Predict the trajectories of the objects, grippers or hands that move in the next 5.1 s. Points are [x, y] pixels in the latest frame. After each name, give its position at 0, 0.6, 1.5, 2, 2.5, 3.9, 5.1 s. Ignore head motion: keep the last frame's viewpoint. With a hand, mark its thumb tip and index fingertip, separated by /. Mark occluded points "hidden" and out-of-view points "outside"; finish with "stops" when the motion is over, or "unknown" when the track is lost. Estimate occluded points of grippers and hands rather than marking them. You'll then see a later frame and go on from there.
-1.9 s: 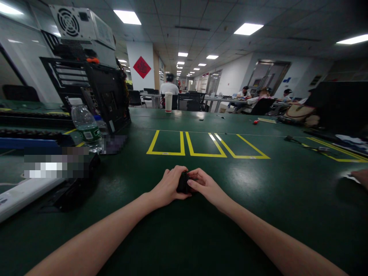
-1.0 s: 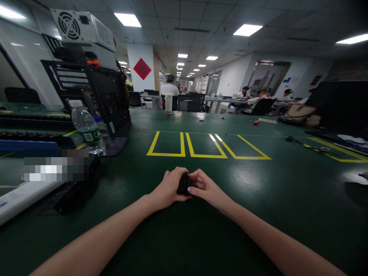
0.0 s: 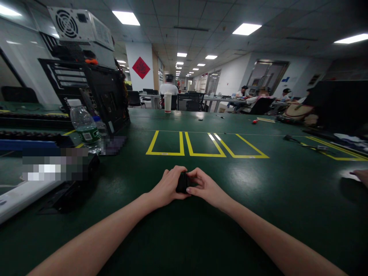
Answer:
right hand: [188, 190]/[187, 179] [188, 187]/[188, 178] [188, 185]/[186, 177] [188, 187]/[185, 175] [188, 183]/[186, 177] stops

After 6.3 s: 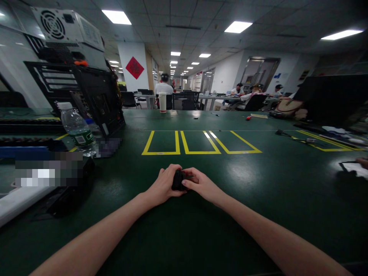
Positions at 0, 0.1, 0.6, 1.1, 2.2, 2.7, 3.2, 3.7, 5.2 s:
right hand: [184, 183]/[182, 175] [184, 188]/[183, 176] [184, 190]/[183, 176] [185, 189]/[182, 176] [184, 192]/[184, 176] [184, 190]/[183, 175] [183, 186]/[182, 175] stops

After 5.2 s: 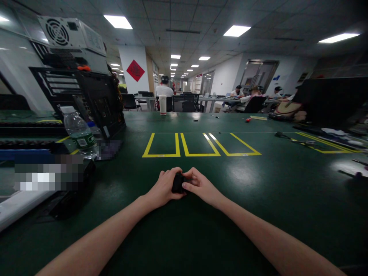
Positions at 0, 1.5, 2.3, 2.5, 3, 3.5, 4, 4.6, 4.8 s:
black cylindrical device: [178, 182] [177, 183] [175, 165] [175, 165] [175, 169] stops
left hand: [184, 194]/[184, 174] [183, 193]/[185, 175] [178, 173]/[179, 157] [177, 173]/[180, 157] [178, 177]/[181, 162] [175, 179]/[179, 163] [175, 181]/[181, 165] [177, 179]/[182, 163] [177, 178]/[182, 164]
right hand: [185, 186]/[184, 179] [181, 186]/[182, 176] [180, 159]/[177, 161] [179, 160]/[177, 160] [179, 167]/[177, 165] [178, 169]/[175, 166] stops

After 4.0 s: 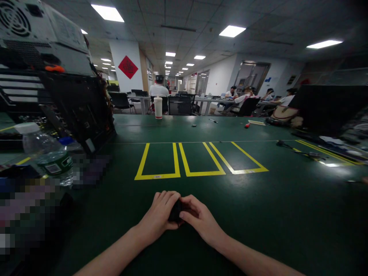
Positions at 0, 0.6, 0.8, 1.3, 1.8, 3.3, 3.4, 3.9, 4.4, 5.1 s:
right hand: [181, 215]/[178, 204] [181, 210]/[178, 201] [181, 214]/[178, 203] [180, 209]/[177, 201] [181, 210]/[179, 201] [181, 212]/[179, 204] [181, 207]/[179, 203] [181, 210]/[179, 203] [181, 213]/[179, 203] [181, 208]/[179, 201]

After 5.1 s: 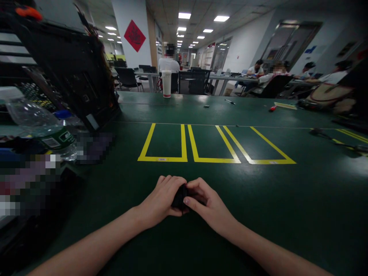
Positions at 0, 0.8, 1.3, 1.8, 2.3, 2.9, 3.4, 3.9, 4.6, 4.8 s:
right hand: [186, 200]/[185, 191] [186, 203]/[184, 191] [185, 201]/[185, 188] [187, 201]/[187, 191] [187, 202]/[188, 193] [186, 202]/[186, 190] [187, 198]/[186, 190] [187, 202]/[186, 191] [187, 203]/[185, 188] [187, 208]/[185, 192]

